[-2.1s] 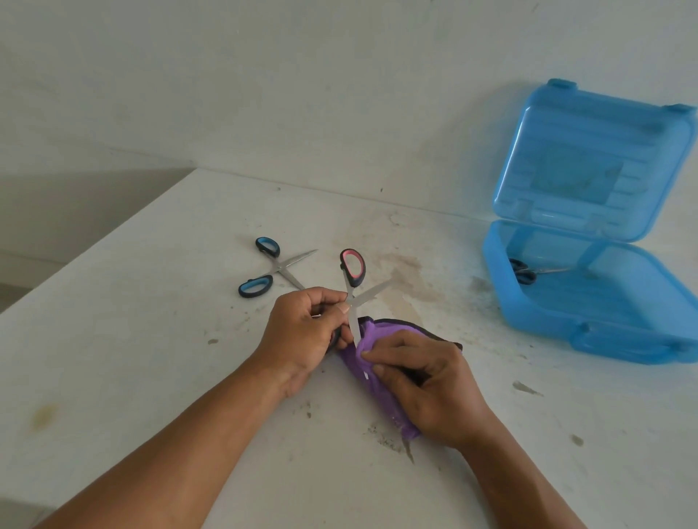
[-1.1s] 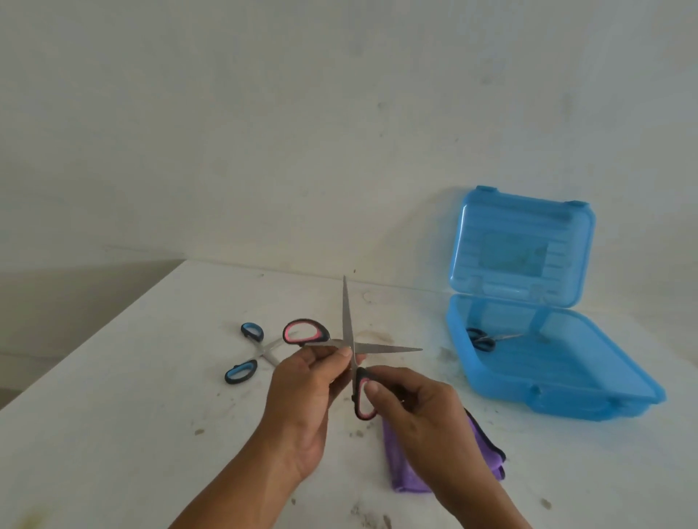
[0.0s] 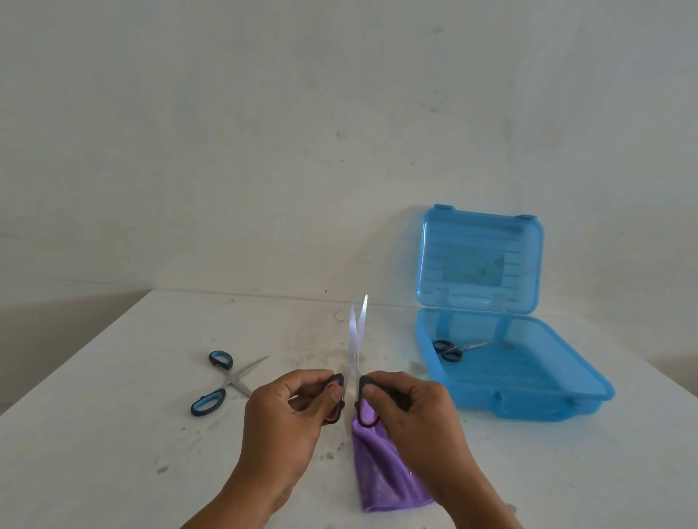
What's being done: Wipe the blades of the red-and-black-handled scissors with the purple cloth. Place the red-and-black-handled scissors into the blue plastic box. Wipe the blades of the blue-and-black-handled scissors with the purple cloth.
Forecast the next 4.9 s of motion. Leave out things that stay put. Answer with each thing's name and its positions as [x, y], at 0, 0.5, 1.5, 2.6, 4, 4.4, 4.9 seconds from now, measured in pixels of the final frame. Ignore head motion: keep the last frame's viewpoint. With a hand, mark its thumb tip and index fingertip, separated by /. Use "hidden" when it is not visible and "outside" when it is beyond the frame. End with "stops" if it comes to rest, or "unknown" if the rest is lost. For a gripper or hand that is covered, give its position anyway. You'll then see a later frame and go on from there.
red-and-black-handled scissors: [354, 361] [356, 361] [497, 339] [507, 353] stops
blue-and-black-handled scissors: [231, 378] [231, 378] [231, 378] [231, 378] [299, 380] [316, 404] [317, 411]
purple cloth with black trim: [387, 464] [387, 464] [387, 464] [387, 464] [386, 462] [384, 458] [367, 475]
left hand: [340, 391]/[334, 375] [358, 395]/[340, 383] [357, 376]/[358, 361] [344, 378]/[346, 365] [297, 406]/[304, 395] [309, 421]/[317, 402] [312, 417]/[320, 415]
right hand: [366, 388]/[361, 378] [365, 386]/[358, 380] [505, 340]/[499, 338] [510, 329]/[508, 321] [356, 409]/[355, 406] [367, 425]/[358, 414] [347, 437]/[336, 424]

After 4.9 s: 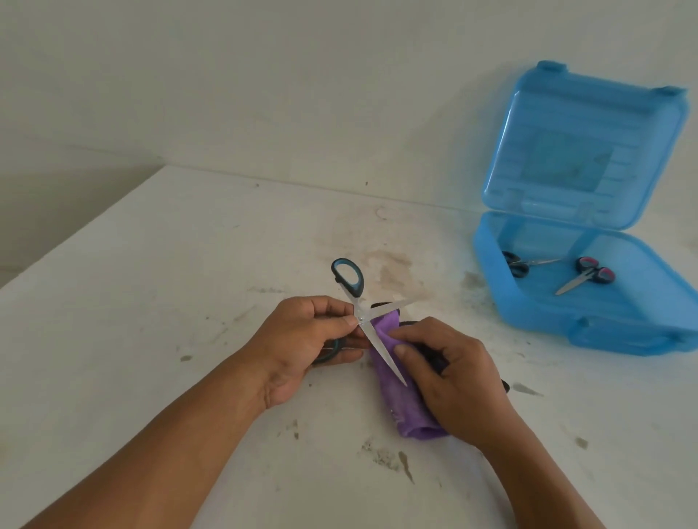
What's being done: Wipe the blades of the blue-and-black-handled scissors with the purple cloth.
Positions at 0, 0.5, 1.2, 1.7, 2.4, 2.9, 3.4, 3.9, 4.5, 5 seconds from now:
blue-and-black-handled scissors: [362, 315] [367, 325] [368, 327] [369, 320] [339, 280] [356, 293] [352, 290] [351, 298] stops
purple cloth with black trim: [406, 382] [401, 384] [399, 389] [399, 384] [394, 389] [402, 373] [390, 377] [381, 383] [377, 378] [383, 389]
left hand: [356, 321]/[366, 320] [360, 326]/[365, 320] [361, 329]/[370, 323] [360, 321]/[369, 314] [332, 285]/[340, 277] [349, 292]/[356, 285] [345, 290]/[351, 282] [345, 298]/[351, 293] stops
right hand: [397, 347]/[385, 332] [385, 347]/[375, 327] [381, 349]/[367, 342] [381, 345]/[366, 337] [372, 373]/[358, 374] [387, 336]/[381, 324] [383, 360]/[370, 345] [376, 360]/[361, 354] [375, 362]/[361, 359] [380, 378]/[364, 380]

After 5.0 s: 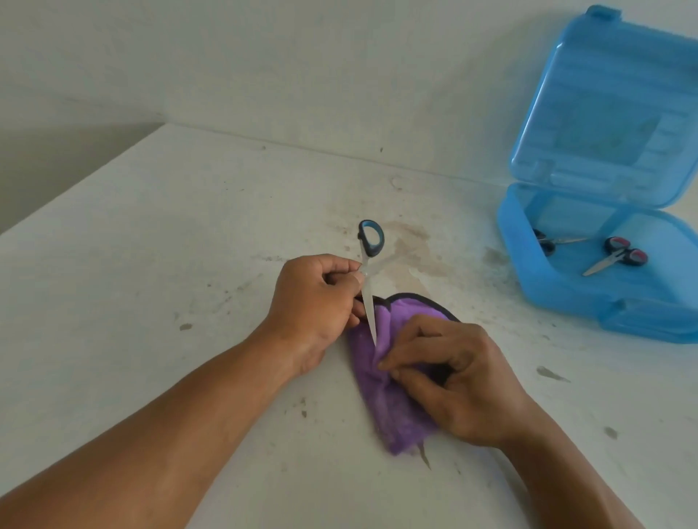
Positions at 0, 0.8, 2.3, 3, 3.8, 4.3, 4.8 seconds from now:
blue-and-black-handled scissors: [364, 274] [389, 288] [386, 286] [393, 301] stops
purple cloth with black trim: [397, 369] [407, 346] [418, 329] [414, 333] [406, 331] [411, 325] [408, 322]
left hand: [359, 273]/[366, 269] [380, 288]/[388, 288] [379, 287]/[384, 285] [390, 305]/[396, 293] [385, 307]/[390, 301] stops
right hand: [395, 357]/[379, 359] [404, 315]/[392, 302] [415, 302]/[429, 308] [419, 304]/[414, 297] [405, 309]/[400, 302] [415, 302]/[406, 291] [416, 305]/[404, 296]

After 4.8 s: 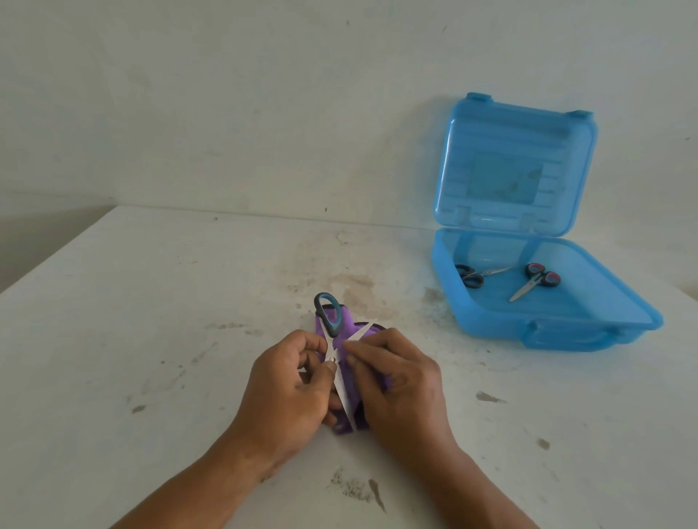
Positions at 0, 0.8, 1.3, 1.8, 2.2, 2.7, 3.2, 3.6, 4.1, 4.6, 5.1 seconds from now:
blue-and-black-handled scissors: [333, 353] [328, 354] [329, 350] [329, 354] [327, 355] [327, 355] [288, 301] [307, 322] [318, 342] [328, 351] [331, 358]
purple cloth with black trim: [352, 371] [371, 352] [345, 377] [345, 374] [343, 377] [367, 356] [355, 357] [353, 357] [357, 357] [348, 370] [369, 357]
left hand: [329, 360]/[334, 353] [323, 355]/[328, 344] [326, 354]/[329, 344] [328, 355]/[331, 346] [330, 354]/[331, 347] [324, 358]/[327, 346] [285, 306]/[279, 299] [298, 328]/[303, 316] [320, 342]/[313, 326] [328, 355]/[329, 350] [330, 357]/[330, 350]
right hand: [358, 353]/[346, 347] [391, 324]/[391, 312] [346, 363]/[341, 349] [350, 355]/[342, 344] [349, 354]/[341, 345] [383, 327]/[375, 312] [366, 346]/[366, 337] [369, 343]/[369, 334] [371, 338]/[374, 330] [349, 352]/[345, 341] [389, 323]/[382, 312]

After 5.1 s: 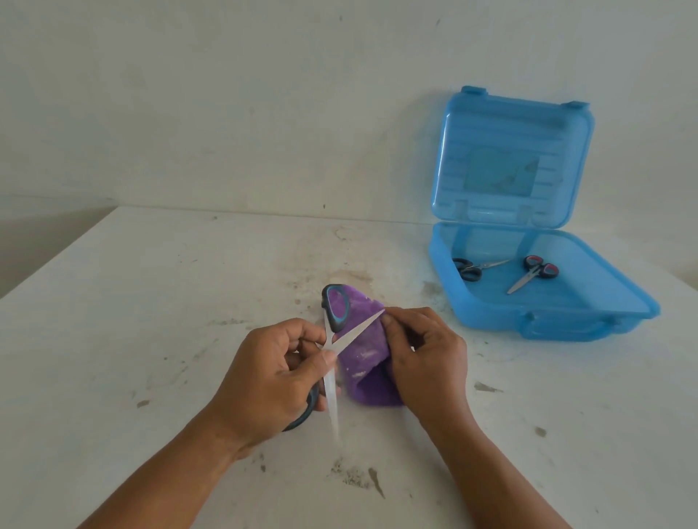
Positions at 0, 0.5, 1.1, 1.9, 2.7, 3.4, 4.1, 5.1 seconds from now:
blue-and-black-handled scissors: [329, 351] [321, 332] [317, 342] [296, 326] [265, 303] [344, 241] [427, 232] [483, 257]
purple cloth with black trim: [366, 349] [346, 364] [343, 368] [341, 373] [355, 355] [369, 368] stops
left hand: [329, 350]/[328, 343] [318, 333]/[325, 339] [315, 339]/[321, 347] [295, 324]/[300, 330] [264, 298]/[269, 304] [355, 241]/[351, 253] [391, 272]/[387, 252] [468, 263]/[471, 254]
right hand: [386, 316]/[379, 305] [338, 351]/[332, 342] [336, 362]/[321, 358] [326, 394]/[308, 393] [340, 382]/[333, 351] [353, 304]/[341, 297] [444, 281]/[439, 279] [489, 264]/[471, 246]

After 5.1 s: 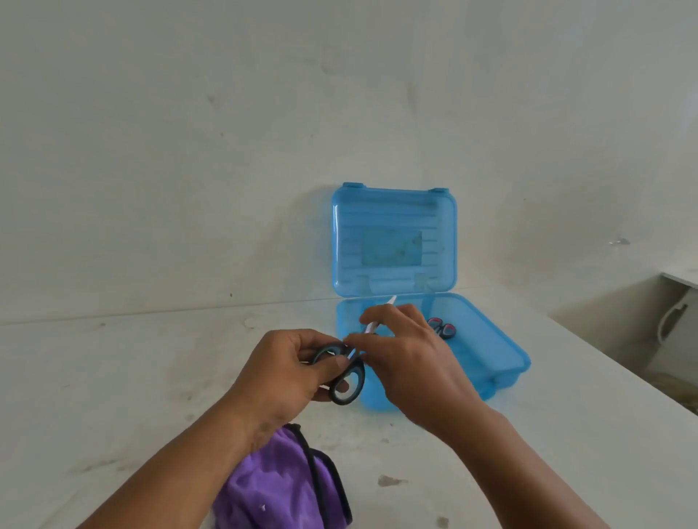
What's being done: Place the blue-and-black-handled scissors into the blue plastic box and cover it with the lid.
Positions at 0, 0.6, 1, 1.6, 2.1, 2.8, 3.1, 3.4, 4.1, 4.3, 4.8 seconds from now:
blue-and-black-handled scissors: [354, 353] [430, 364] [432, 369] [432, 372] [432, 372] [432, 372] [432, 372] [432, 372] hidden hidden hidden
blue plastic box lid: [395, 241] [395, 241] [395, 241] [395, 241] [392, 241] [431, 263] [442, 290] [441, 298] [432, 328] stops
left hand: [344, 360]/[346, 350] [377, 361]/[366, 336] [377, 367]/[361, 341] [371, 334]/[351, 307] [358, 326]/[345, 307] [374, 291]/[348, 262] [388, 305]/[369, 274] [386, 325]/[370, 292] [399, 406]/[384, 338] [394, 404]/[382, 345] [395, 400]/[384, 344]
right hand: [367, 354]/[347, 340] [440, 358]/[424, 355] [439, 369]/[424, 362] [418, 247]/[412, 235] [398, 210]/[391, 184] [458, 261]/[449, 253] [466, 302]/[462, 288] [513, 309]/[530, 288] [496, 386]/[516, 329] stops

